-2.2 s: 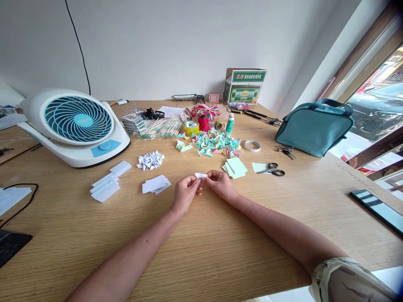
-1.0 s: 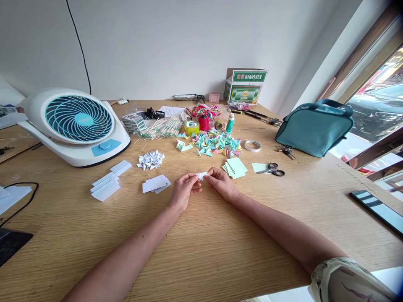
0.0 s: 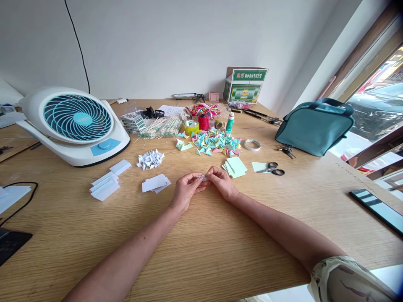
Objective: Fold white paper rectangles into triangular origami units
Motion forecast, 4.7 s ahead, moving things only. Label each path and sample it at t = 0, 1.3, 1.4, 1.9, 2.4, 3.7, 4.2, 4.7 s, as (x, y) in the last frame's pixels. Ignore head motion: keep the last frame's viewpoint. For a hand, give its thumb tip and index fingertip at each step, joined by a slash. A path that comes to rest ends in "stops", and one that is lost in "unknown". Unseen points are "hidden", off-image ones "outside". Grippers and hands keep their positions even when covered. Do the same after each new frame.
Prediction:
right hand: (206, 174)/(209, 179) (201, 181)/(206, 182) (202, 180)/(207, 182) (206, 172)/(206, 183) (202, 175)/(206, 180) (214, 162)/(210, 168) unknown

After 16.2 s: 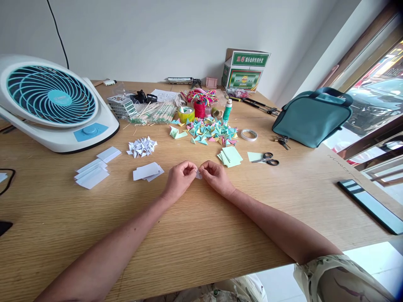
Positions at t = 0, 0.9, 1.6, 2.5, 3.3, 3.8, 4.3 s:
small folded white paper: (199, 174) (200, 167) (204, 167) (204, 169) (205, 166) stops

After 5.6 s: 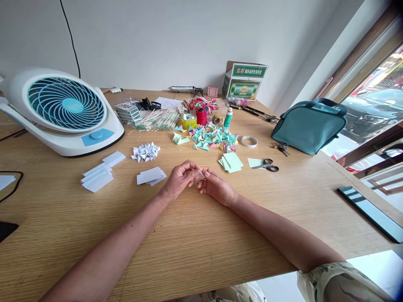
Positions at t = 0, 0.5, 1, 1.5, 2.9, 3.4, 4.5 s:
left hand: (201, 171)/(200, 172) (204, 172)/(202, 174) (203, 172)/(201, 172) (205, 174)/(202, 176) (205, 175)/(202, 179) (205, 174)/(202, 178) (200, 179)/(202, 180)
right hand: (205, 173)/(200, 175) (204, 173)/(208, 177) stops

